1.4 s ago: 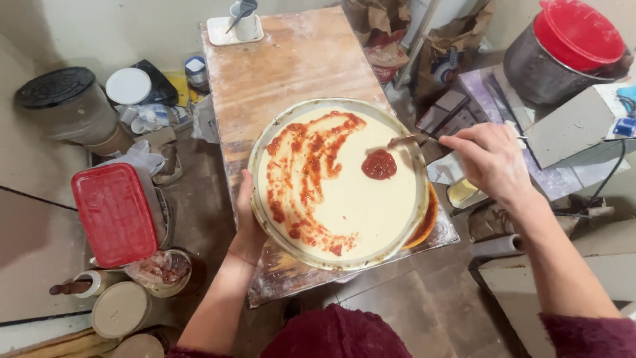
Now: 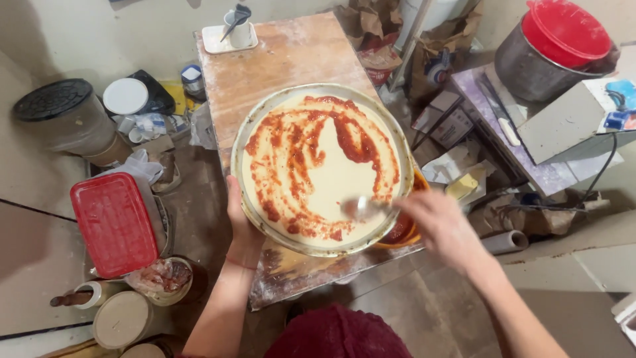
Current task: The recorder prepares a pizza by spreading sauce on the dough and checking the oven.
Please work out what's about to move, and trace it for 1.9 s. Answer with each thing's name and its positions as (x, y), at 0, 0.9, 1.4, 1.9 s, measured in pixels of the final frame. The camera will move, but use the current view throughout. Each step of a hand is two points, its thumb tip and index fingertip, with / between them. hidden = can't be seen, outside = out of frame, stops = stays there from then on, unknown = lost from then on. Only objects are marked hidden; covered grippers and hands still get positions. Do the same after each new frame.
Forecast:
round metal pizza pan with dough: (322, 170) (327, 174) (336, 189) (327, 184)
metal spoon: (376, 207) (378, 153) (369, 151) (368, 217)
right hand: (420, 207)/(398, 198) (416, 170)/(403, 153) (398, 165)/(384, 153) (398, 209)/(376, 200)

